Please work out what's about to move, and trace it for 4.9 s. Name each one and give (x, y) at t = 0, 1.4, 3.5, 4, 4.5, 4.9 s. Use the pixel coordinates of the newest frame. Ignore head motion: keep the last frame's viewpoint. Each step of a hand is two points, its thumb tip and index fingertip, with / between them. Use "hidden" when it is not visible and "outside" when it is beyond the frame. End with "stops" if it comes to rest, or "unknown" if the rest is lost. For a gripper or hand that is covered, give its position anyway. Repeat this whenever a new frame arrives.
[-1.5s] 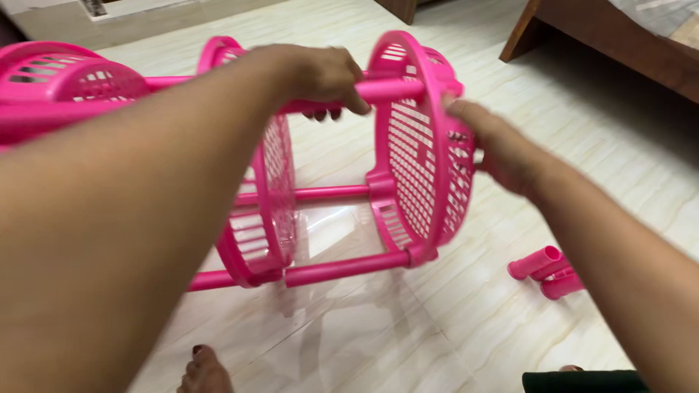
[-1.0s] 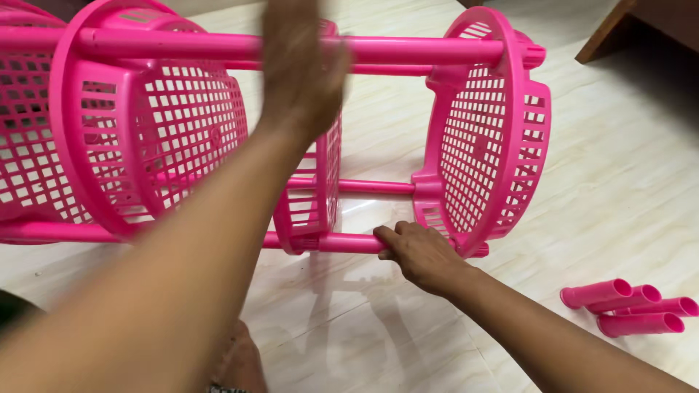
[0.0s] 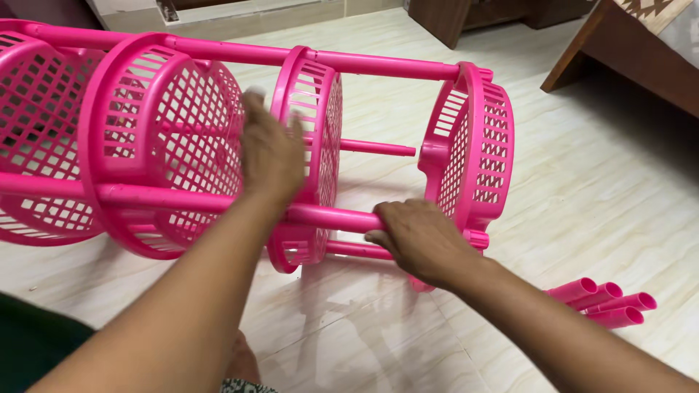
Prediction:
pink tiered basket rack: (186, 153) (174, 136) (207, 121) (193, 139) (171, 145) (184, 153)
round pink basket tray: (467, 169) (500, 182) (515, 187) stops
long pink plastic tube: (377, 223) (379, 181) (379, 181) (392, 188) (416, 217) (417, 205)
left hand: (305, 112)/(269, 104) (337, 201)/(326, 171) (341, 181)/(323, 160) (300, 145)/(290, 95) (321, 165)/(320, 169) (317, 146)/(314, 151)
right hand: (370, 236)/(386, 224) (526, 199)/(578, 150) unknown

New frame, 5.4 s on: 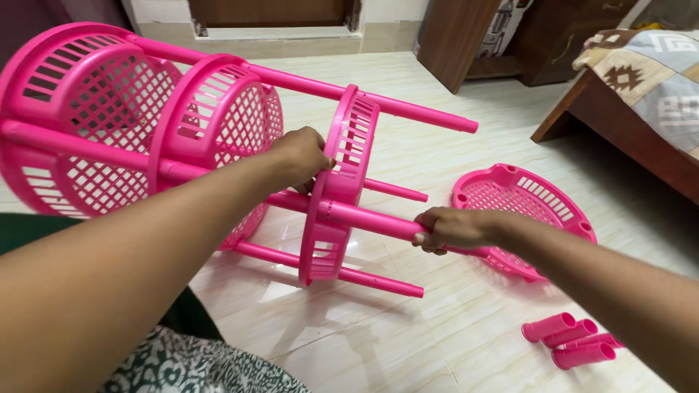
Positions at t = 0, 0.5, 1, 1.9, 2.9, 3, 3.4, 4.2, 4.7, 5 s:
pink tiered basket rack: (202, 153) (208, 153) (210, 163) (211, 156) (206, 163) (209, 160) (213, 160) (218, 162) (224, 160) (224, 158)
long pink plastic tube: (413, 231) (416, 227) (435, 217) (444, 213) (441, 206) (439, 210) (439, 213) (469, 220) (502, 235) (495, 205)
left hand: (330, 161)/(325, 164) (298, 223)/(301, 201) (325, 216)/(317, 199) (319, 210)/(317, 195) (319, 210)/(318, 195) (319, 210)/(317, 195) (319, 210)/(316, 196) (318, 209)/(315, 197) (321, 204)/(316, 192) (321, 202)/(317, 191)
right hand: (411, 240)/(421, 245) (389, 248)/(411, 242) (423, 236)/(433, 233) (421, 230)/(435, 221) (422, 222)/(433, 208) (425, 224)/(434, 220) (428, 222)/(430, 211) (467, 235)/(471, 232) (528, 258)/(519, 258) (460, 289)/(456, 272)

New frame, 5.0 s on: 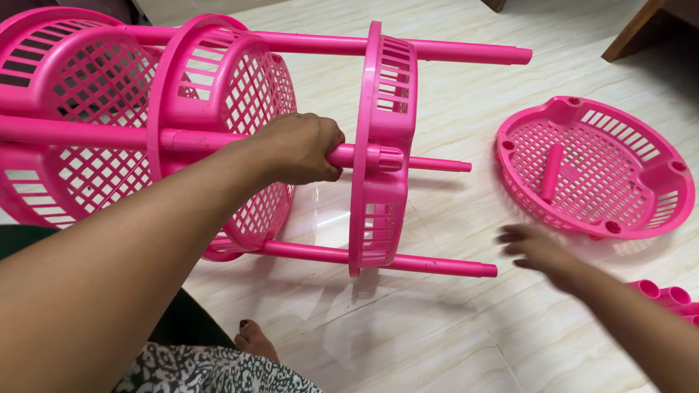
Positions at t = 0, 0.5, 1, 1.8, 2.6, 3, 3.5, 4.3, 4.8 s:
pink tiered basket rack: (208, 140) (192, 152) (214, 133) (220, 150) (213, 153) (212, 149) (216, 149) (209, 152) (209, 149)
long pink plastic tube: (442, 265) (449, 287) (464, 247) (491, 207) (489, 198) (495, 190) stops
left hand: (331, 177)/(326, 163) (348, 156)/(334, 123) (307, 222)/(330, 178) (319, 204)/(313, 189) (313, 201)/(306, 191) (313, 200)/(308, 188) (310, 200)/(304, 189) stops
right hand: (509, 252)/(504, 232) (428, 299)/(447, 291) (458, 260)/(467, 251) (494, 241)/(524, 237) (487, 233)/(511, 228) (497, 201)/(505, 197) (495, 231)/(515, 221) (492, 227)/(518, 218) (490, 218)/(503, 207)

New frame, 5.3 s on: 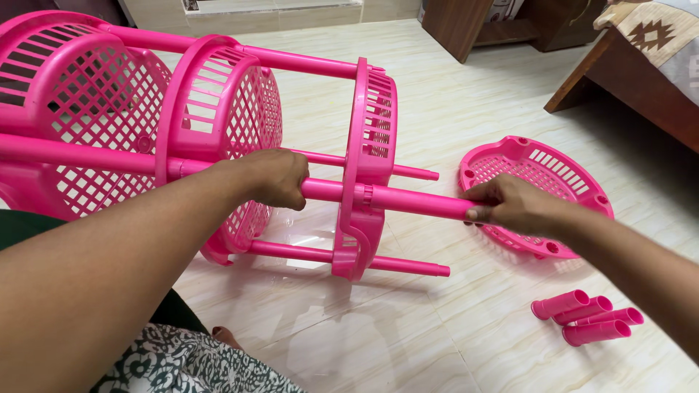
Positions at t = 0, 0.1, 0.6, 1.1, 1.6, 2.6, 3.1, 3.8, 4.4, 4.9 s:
pink tiered basket rack: (208, 148) (209, 147) (212, 145) (211, 144) (212, 145) (221, 139) (218, 137) (225, 158) (217, 140) (227, 152)
long pink plastic tube: (453, 209) (454, 206) (464, 201) (464, 203) (462, 203) (527, 223) (519, 232) (533, 203) stops
long pink plastic tube: (410, 266) (410, 266) (410, 266) (410, 266) (410, 266) (410, 266) (410, 266) (427, 295) (424, 255) (448, 232)
left hand: (293, 203)/(285, 193) (293, 203)/(284, 192) (294, 200)/(285, 189) (294, 199)/(285, 188) (294, 199)/(286, 189) (297, 196)/(287, 184) (299, 199)/(290, 187) (305, 174)/(292, 167) (299, 217)/(318, 188) (311, 233)/(305, 217)
right hand: (461, 216)/(462, 212) (462, 220)/(463, 205) (458, 227)/(471, 201) (456, 221)/(459, 201) (454, 227)/(462, 204) (539, 233)/(530, 234) (520, 255)/(513, 259) (435, 292)/(429, 262) (417, 277)/(416, 264) (436, 266)/(452, 258)

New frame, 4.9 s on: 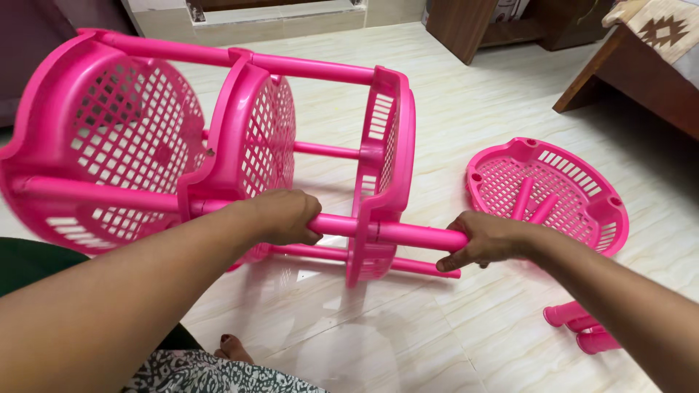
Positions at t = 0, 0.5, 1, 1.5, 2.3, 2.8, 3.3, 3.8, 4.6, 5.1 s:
pink tiered basket rack: (224, 164) (216, 176) (214, 172) (214, 168) (215, 167) (212, 168) (212, 169) (216, 168) stops
long pink plastic tube: (450, 240) (468, 211) (478, 204) (475, 196) (473, 199) (474, 196) (474, 196) (479, 201) (482, 203) (494, 223)
left hand: (311, 242)/(305, 226) (311, 212)/(301, 197) (310, 207)/(300, 193) (309, 205)/(297, 194) (309, 205)/(299, 192) (308, 203)/(298, 192) (308, 203)/(297, 192) (308, 203)/(296, 193) (308, 201)/(299, 190) (307, 197)/(295, 185)
right hand: (439, 275)/(456, 265) (466, 232)/(480, 227) (457, 196)/(461, 213) (460, 214)/(458, 194) (459, 208)/(455, 200) (452, 213)/(457, 201) (458, 211)/(464, 193) (471, 210)/(475, 204) (472, 224)/(474, 204) (484, 232)/(483, 231)

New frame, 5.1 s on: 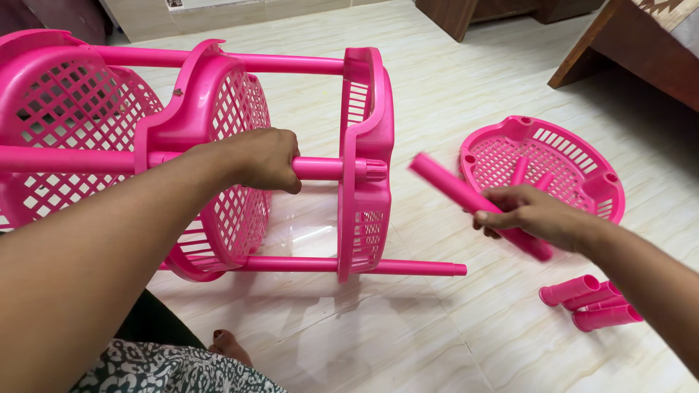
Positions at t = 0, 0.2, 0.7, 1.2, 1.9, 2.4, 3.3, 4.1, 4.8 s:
pink tiered basket rack: (191, 158) (192, 155) (196, 154) (193, 156) (212, 122) (198, 146) (178, 158) (183, 166) (182, 162)
long pink plastic tube: (481, 207) (519, 231) (532, 214) (554, 214) stops
long pink plastic tube: (421, 267) (421, 267) (421, 267) (418, 264) (413, 252) (435, 244) (451, 185) (458, 182) (461, 175)
left hand: (289, 190)/(277, 177) (290, 186)/(278, 172) (290, 183)/(279, 171) (298, 180)/(293, 165) (268, 220)/(282, 184) (282, 242)/(275, 224) (273, 193)/(263, 184) (268, 184)/(259, 173) (267, 181)/(263, 166)
right hand: (474, 216)/(473, 215) (515, 224)/(508, 228) (536, 226)/(528, 226) (432, 289)/(421, 256) (435, 264)/(422, 254) (451, 255)/(443, 249) (450, 195)/(456, 182) (459, 180)/(465, 195) (468, 168)/(470, 182)

